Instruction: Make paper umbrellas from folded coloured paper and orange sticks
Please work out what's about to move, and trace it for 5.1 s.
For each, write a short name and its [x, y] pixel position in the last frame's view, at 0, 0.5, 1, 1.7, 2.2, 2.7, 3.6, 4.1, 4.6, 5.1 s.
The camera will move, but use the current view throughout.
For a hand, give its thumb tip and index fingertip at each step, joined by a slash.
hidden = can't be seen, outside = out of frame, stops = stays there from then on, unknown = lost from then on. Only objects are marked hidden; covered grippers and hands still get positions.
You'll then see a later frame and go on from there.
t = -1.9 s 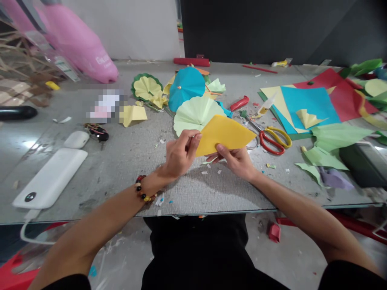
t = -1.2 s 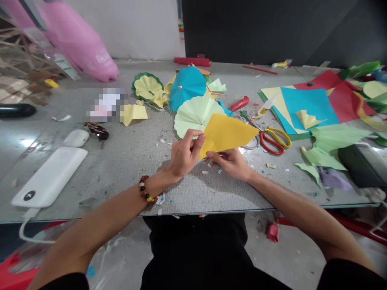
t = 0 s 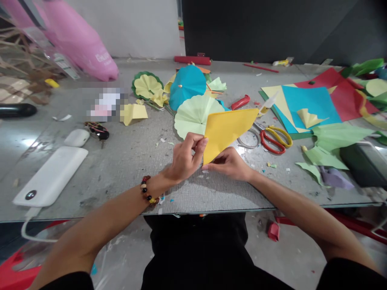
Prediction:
folded yellow paper: [226, 130] [227, 130] [238, 152] [223, 155] [221, 150] [220, 149] [222, 134] stops
left hand: [207, 142]/[205, 144] [208, 143]/[209, 144] [212, 157]/[219, 155] [212, 156]/[214, 155] [210, 151]/[212, 150] [208, 155]/[213, 149] [204, 147]/[210, 141] [206, 144]/[210, 140] [206, 145]/[205, 141] [207, 145]/[204, 142]
right hand: [204, 171]/[203, 167] [221, 140]/[219, 144] [238, 127]/[213, 138] [220, 151]/[219, 143] [220, 152]/[214, 150] [220, 151]/[214, 150] [225, 143]/[224, 139] [225, 140]/[226, 136] [226, 139]/[227, 136] [225, 140]/[228, 141]

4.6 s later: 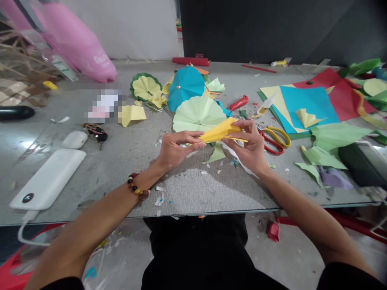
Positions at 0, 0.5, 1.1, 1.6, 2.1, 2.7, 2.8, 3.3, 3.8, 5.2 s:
folded yellow paper: [221, 130] [221, 133] [219, 136] [217, 139] [216, 140] [216, 139] [216, 139] [216, 138] [215, 138] [213, 138]
left hand: [205, 146]/[203, 142] [205, 146]/[203, 143] [204, 145]/[202, 142] [202, 146]/[199, 139] [201, 145]/[195, 143] [201, 144]/[195, 136] [200, 143]/[196, 135] [199, 141]/[198, 134] [199, 142]/[196, 138] [199, 148]/[198, 131]

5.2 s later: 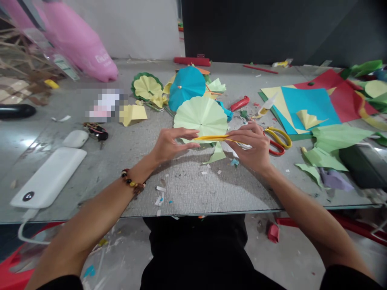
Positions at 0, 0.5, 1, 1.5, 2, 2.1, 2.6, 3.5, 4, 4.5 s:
folded yellow paper: [214, 139] [212, 144] [213, 143] [213, 146] [214, 146] [213, 146] [214, 148] [214, 150] stops
left hand: [200, 148]/[199, 131] [205, 151]/[206, 144] [204, 145]/[207, 139] [208, 148]/[213, 143] [206, 149]/[210, 143] [206, 149]/[210, 143] [208, 151]/[210, 146] [209, 151]/[211, 149] [207, 150]/[209, 148] [206, 150]/[209, 148]
right hand: [228, 140]/[225, 140] [223, 145]/[219, 146] [222, 145]/[220, 146] [222, 148]/[217, 149] [220, 148]/[218, 149] [220, 148]/[217, 149] [219, 150]/[215, 152] [216, 152]/[211, 153] [218, 145]/[214, 144] [218, 146]/[216, 151]

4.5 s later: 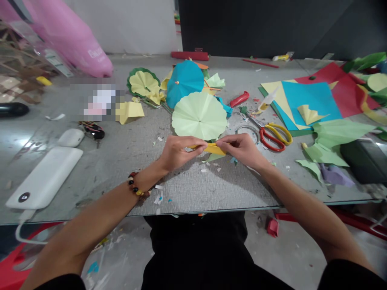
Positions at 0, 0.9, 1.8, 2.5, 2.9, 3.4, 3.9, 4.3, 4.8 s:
folded yellow paper: [213, 149] [213, 148] [212, 139] [212, 139] [211, 139] [211, 139] [211, 139] [211, 139] [213, 143]
left hand: [205, 147]/[208, 146] [206, 147]/[209, 145] [203, 142]/[203, 137] [204, 140]/[202, 136] [203, 138]/[202, 133] [203, 139]/[202, 132] [202, 139]/[203, 135] [202, 140]/[202, 136] [205, 144]/[207, 141]
right hand: [217, 143]/[215, 148] [217, 144]/[214, 147] [227, 139]/[222, 140] [226, 140]/[221, 142] [226, 141]/[220, 142] [226, 141]/[221, 142] [227, 141]/[221, 141] [227, 141]/[222, 142] [221, 146]/[216, 142]

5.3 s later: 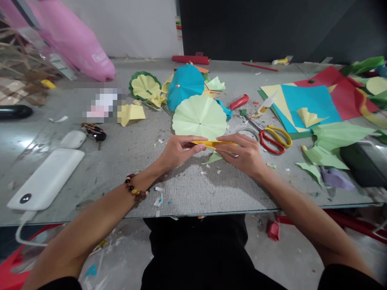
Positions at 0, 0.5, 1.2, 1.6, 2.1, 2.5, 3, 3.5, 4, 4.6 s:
folded yellow paper: [212, 144] [211, 142] [211, 143] [212, 144] [212, 148] [212, 147] [212, 143] [213, 141] [213, 149] [213, 154]
left hand: [205, 148]/[207, 140] [204, 145]/[203, 140] [201, 147]/[202, 144] [201, 146]/[203, 145] [205, 150]/[208, 145] [205, 149]/[207, 144] [200, 145]/[202, 141] [198, 143]/[200, 141] [203, 152]/[205, 147] [206, 158]/[206, 156]
right hand: [219, 150]/[215, 148] [222, 146]/[218, 148] [222, 146]/[218, 145] [223, 145]/[222, 144] [220, 150]/[220, 151] [222, 147]/[218, 149] [227, 143]/[223, 147] [229, 142]/[225, 144] [223, 148]/[222, 152] [220, 152]/[220, 154]

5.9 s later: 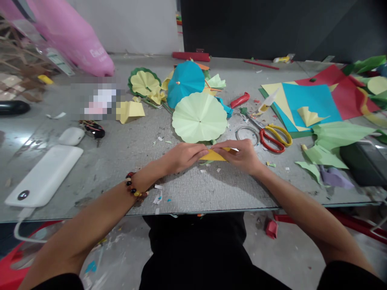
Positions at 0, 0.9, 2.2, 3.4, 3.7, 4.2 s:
folded yellow paper: [215, 155] [215, 137] [220, 134] [220, 137] [220, 137] [209, 128]
left hand: [207, 153]/[207, 155] [202, 142]/[209, 131] [205, 140]/[206, 138] [211, 145]/[209, 151] [211, 146]/[210, 151] [204, 140]/[203, 144]
right hand: [216, 150]/[211, 148] [220, 141]/[219, 127] [223, 136]/[211, 148] [209, 154]/[212, 164] [209, 153]/[212, 165] [207, 162]/[209, 171]

